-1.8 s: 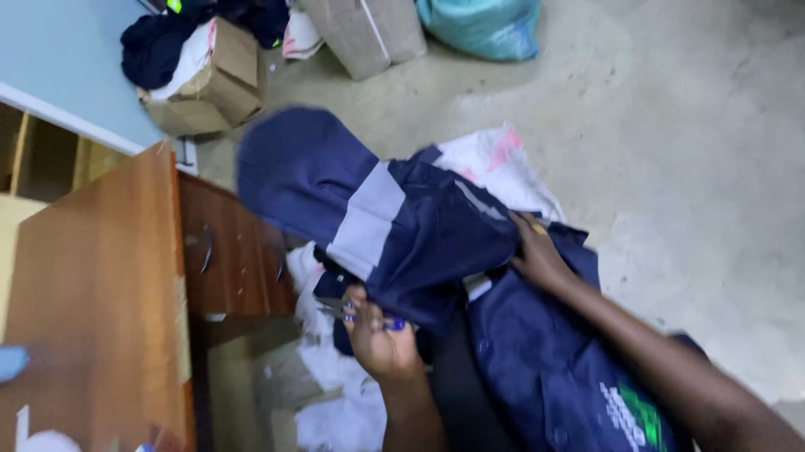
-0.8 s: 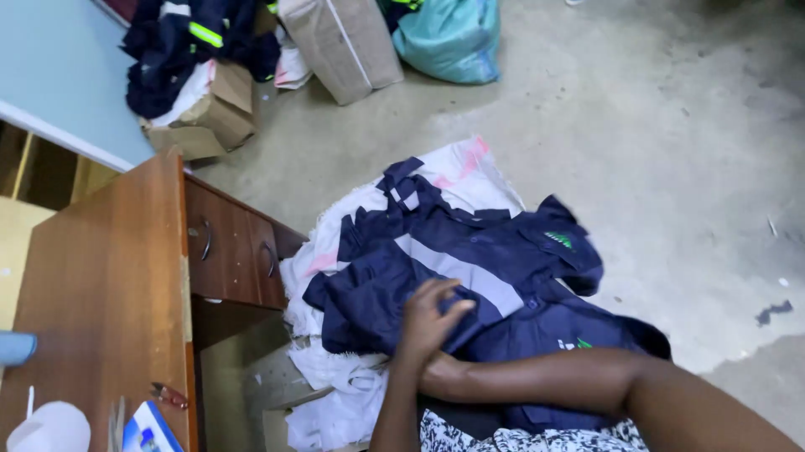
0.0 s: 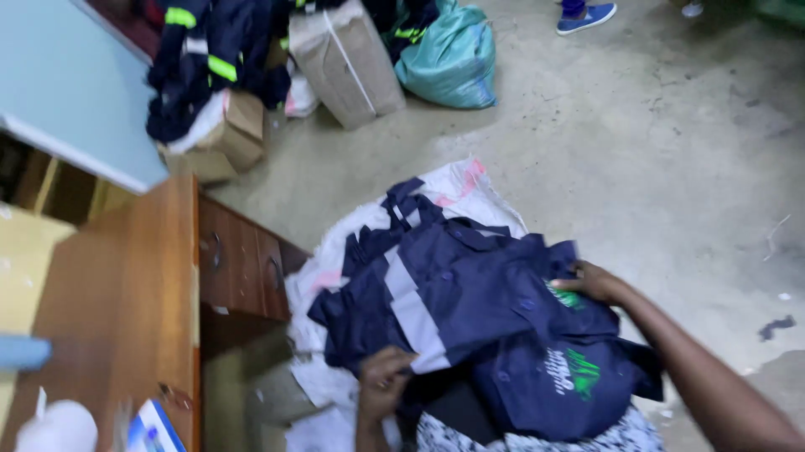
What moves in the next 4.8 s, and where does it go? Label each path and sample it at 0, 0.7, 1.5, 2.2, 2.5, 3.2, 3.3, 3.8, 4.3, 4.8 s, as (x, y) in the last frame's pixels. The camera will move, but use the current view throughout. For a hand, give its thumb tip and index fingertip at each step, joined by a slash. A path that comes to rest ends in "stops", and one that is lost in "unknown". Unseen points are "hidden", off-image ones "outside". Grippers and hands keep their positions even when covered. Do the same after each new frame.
navy work jacket with grey reflective stripes and green logo: (459, 295) (507, 344) (500, 336) stops
small purple-handled thread snips: hidden (364, 385) (427, 382) (488, 380) (489, 383) (493, 380) (489, 384) (490, 386) (493, 381) (492, 379)
left hand: (409, 364)/(419, 355) (390, 383)/(401, 376) (497, 390)/(496, 361) (502, 389)/(508, 364) (496, 391)/(505, 366) (500, 384)/(503, 364) (498, 385)/(503, 366) (496, 391)/(501, 368) (496, 389)/(506, 367) (503, 389)/(512, 368)
right hand: (558, 273)/(566, 277) (586, 377)/(618, 392) (547, 374)/(533, 369) (553, 370)/(556, 381) (552, 370)/(553, 381) (550, 369)/(551, 379) (549, 371)/(552, 381) (549, 367)/(556, 378) (548, 364)/(552, 376) (558, 366)/(560, 372)

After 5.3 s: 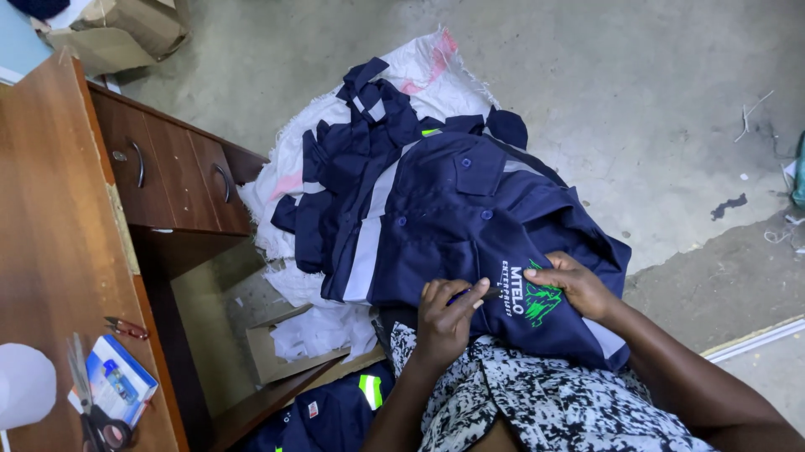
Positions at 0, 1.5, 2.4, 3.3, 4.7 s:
small purple-handled thread snips: (468, 295) (470, 324) (464, 288) (467, 279) (471, 278)
left hand: (478, 300)/(488, 283) (484, 325)/(475, 303) (469, 296)/(474, 272) (477, 281)/(483, 261) (480, 281)/(489, 265)
right hand: (526, 271)/(528, 280) (516, 285)/(513, 291) (523, 288)/(519, 288) (514, 299)/(537, 312) (516, 297)/(541, 309)

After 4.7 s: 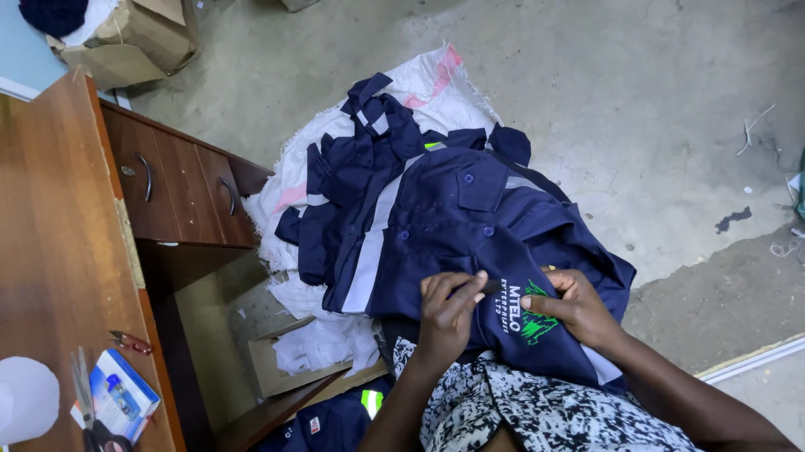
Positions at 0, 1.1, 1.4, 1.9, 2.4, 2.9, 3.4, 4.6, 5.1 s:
right hand: (517, 308)/(541, 320) (517, 308)/(541, 318) (520, 302)/(528, 310) (524, 290)/(535, 299) (520, 292)/(533, 302) (519, 295)/(531, 306) (518, 292)/(532, 307) (524, 288)/(535, 297) (521, 292)/(531, 302)

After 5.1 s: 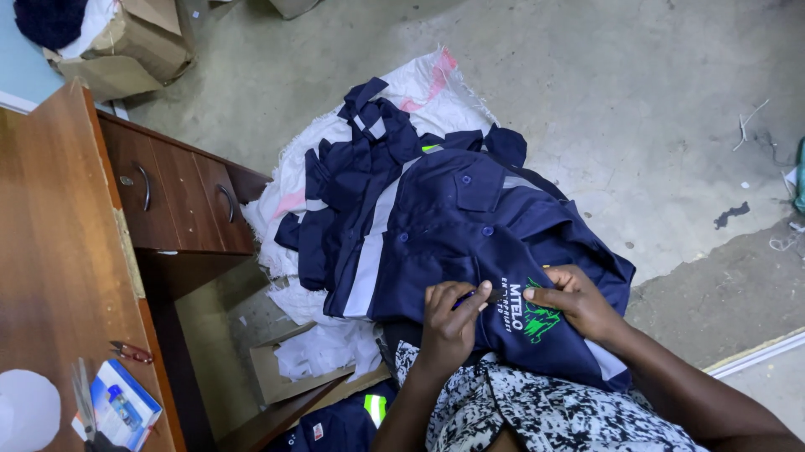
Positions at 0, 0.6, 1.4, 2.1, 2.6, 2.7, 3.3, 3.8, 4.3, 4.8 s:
right hand: (524, 293)/(533, 302) (528, 297)/(525, 292) (523, 308)/(519, 288) (521, 308)/(521, 292) (519, 308)/(521, 293) (520, 308)/(521, 293) (520, 306)/(519, 292) (521, 301)/(519, 287) (522, 287)/(521, 282) (521, 286)/(514, 275)

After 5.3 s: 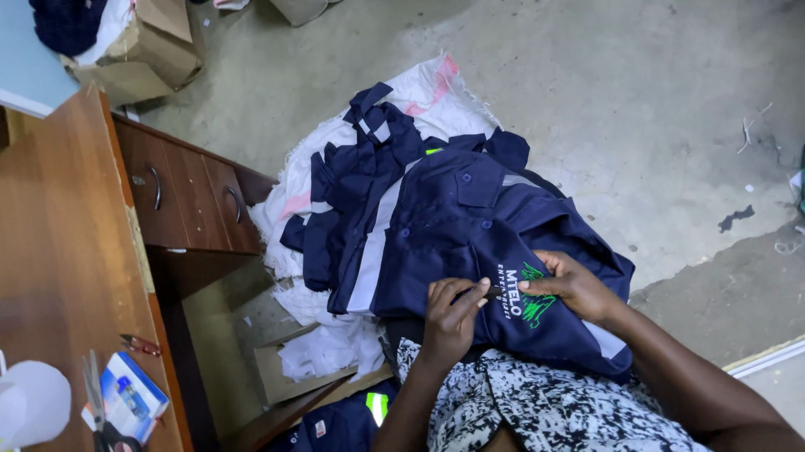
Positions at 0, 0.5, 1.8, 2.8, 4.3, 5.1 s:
small purple-handled thread snips: (472, 294) (471, 293) (470, 298) (475, 295) (483, 323) (484, 306)
left hand: (482, 298)/(489, 281) (482, 300)/(488, 282) (484, 303)/(487, 284) (487, 300)/(492, 283) (491, 313)/(486, 277) (486, 314)/(491, 286)
right hand: (519, 288)/(513, 276) (521, 287)/(515, 274) (524, 277)/(512, 268) (524, 283)/(508, 271) (527, 290)/(522, 292) (523, 304)/(531, 306)

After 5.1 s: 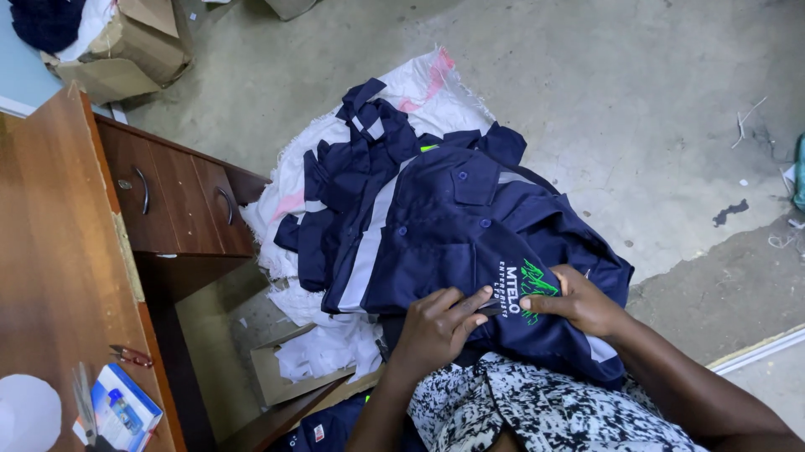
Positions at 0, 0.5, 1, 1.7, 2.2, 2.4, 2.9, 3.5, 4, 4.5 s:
right hand: (520, 305)/(529, 307) (518, 304)/(538, 309) (523, 306)/(522, 305) (516, 305)/(529, 309) (518, 302)/(522, 300) (521, 291)/(521, 284) (521, 293)/(522, 292) (532, 290)/(529, 285) (524, 300)/(520, 294) (524, 285)/(526, 276)

